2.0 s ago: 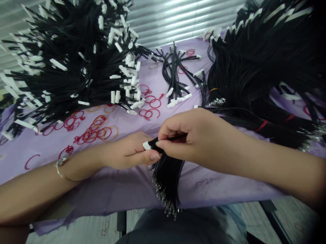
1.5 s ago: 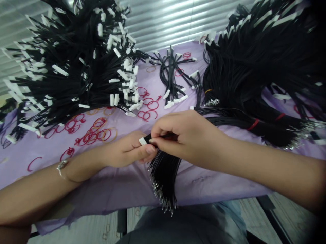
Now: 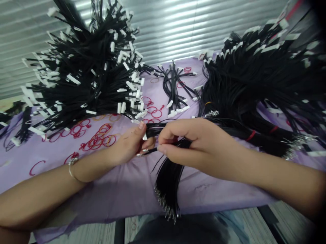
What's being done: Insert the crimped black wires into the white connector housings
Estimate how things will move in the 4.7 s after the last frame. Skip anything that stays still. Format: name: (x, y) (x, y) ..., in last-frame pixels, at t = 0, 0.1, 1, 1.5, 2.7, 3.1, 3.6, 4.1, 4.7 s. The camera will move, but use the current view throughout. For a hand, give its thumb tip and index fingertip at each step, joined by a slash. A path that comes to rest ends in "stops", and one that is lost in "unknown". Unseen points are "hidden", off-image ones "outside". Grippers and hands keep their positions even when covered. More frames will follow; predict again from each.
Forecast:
black wire harness with white connectors: (154, 128) (154, 129) (154, 139) (156, 141) (156, 144) (156, 145) (156, 145) (156, 143) (154, 140)
small bunch of crimped black wires: (152, 150) (157, 139) (161, 142) (162, 143) (159, 148) (159, 149) hidden hidden hidden
right hand: (163, 147)/(165, 154) (165, 142)/(170, 149) (168, 141)/(175, 150) (168, 142)/(178, 150) (166, 145)/(171, 153) (165, 145)/(175, 154) (165, 146)/(170, 156) (165, 141)/(165, 150) (163, 141)/(165, 147)

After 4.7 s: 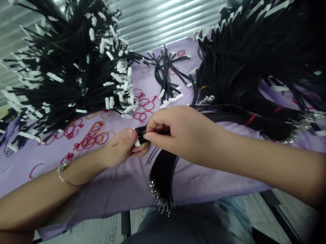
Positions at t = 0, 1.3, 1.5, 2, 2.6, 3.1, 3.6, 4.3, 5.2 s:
black wire harness with white connectors: (141, 135) (140, 135) (140, 130) (141, 124) (139, 125) (141, 130) (142, 131) (143, 129) (169, 63)
left hand: (131, 129)/(132, 152) (130, 130)/(132, 152) (133, 125)/(131, 148) (128, 113)/(125, 143) (130, 115)/(127, 145) (132, 121)/(130, 149) (135, 124)/(131, 150) (133, 122)/(132, 147) (145, 156)/(165, 140)
right hand: (151, 135)/(154, 142) (146, 132)/(150, 134) (148, 127)/(151, 130) (159, 150)/(158, 149) (152, 127)/(158, 136) (157, 132)/(163, 140) (156, 134)/(161, 141) (151, 130)/(154, 131) (185, 100)/(182, 86)

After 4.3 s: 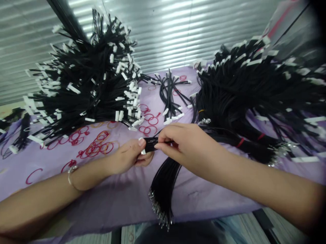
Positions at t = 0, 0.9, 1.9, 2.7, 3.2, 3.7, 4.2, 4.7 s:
black wire harness with white connectors: (151, 144) (177, 93) (264, 2) hidden hidden hidden hidden hidden
black wire harness with white connectors: (170, 94) (170, 94) (170, 94) (170, 94) (170, 91) (174, 73) (194, 96) (173, 109)
left hand: (144, 137)/(139, 159) (153, 169)/(170, 156) (165, 206)/(186, 182) (166, 208)/(187, 184) (166, 200)/(185, 181) (164, 201)/(183, 182) (144, 141)/(153, 121) (149, 151)/(157, 154)
right hand: (158, 145)/(160, 147) (188, 122)/(185, 110) outside (194, 113)/(184, 98) (177, 86)/(184, 85) (174, 61)/(179, 58) (246, 63)/(270, 80) (196, 40)/(190, 61)

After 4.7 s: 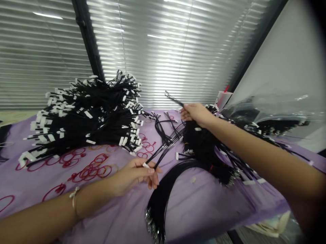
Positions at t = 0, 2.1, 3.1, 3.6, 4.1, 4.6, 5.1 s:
black wire harness with white connectors: (169, 141) (174, 173) (166, 156) (167, 154) (164, 163) (162, 174) (161, 175)
small bunch of crimped black wires: hidden hidden hidden (160, 199) (157, 179) (164, 177) (163, 179)
right hand: (184, 105)/(180, 113) (183, 139)/(180, 137) (158, 194)/(154, 194) (159, 195)/(160, 196) (163, 176)/(162, 181) (172, 177)/(175, 183) (170, 179)/(176, 185)

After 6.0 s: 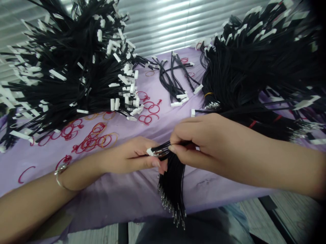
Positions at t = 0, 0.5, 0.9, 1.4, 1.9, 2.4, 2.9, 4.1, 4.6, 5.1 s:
right hand: (175, 147)/(181, 154) (175, 147)/(180, 154) (173, 146)/(179, 155) (174, 147)/(179, 154) (173, 145)/(178, 151) (175, 150)/(178, 154) (173, 148)/(177, 154) (173, 154)/(179, 162) (172, 148)/(176, 157) (169, 151)/(172, 160)

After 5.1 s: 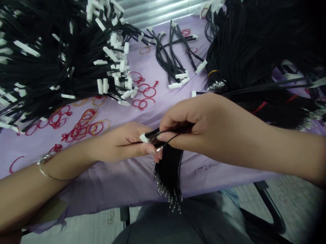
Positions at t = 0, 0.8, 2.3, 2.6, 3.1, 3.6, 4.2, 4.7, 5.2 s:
black wire harness with white connectors: (152, 136) (152, 138) (151, 132) (151, 131) (152, 128) (153, 130) (153, 132) stops
small bunch of crimped black wires: (166, 141) (165, 139) (162, 130) (162, 128) (161, 126) (161, 129) (162, 131) (162, 135) (158, 135)
left hand: (158, 152)/(160, 161) (160, 154)/(160, 161) (161, 147)/(161, 158) (161, 147)/(160, 157) (161, 143)/(161, 152) (162, 144)/(162, 153) (161, 147)/(160, 157) (161, 146)/(160, 156) (162, 147)/(162, 155)
right hand: (164, 137)/(168, 146) (163, 138)/(163, 149) (163, 133)/(165, 141) (162, 131)/(165, 138) (159, 128)/(163, 135) (165, 128)/(170, 144) (169, 132)/(172, 143) (167, 133)/(173, 144) (161, 135)/(163, 139)

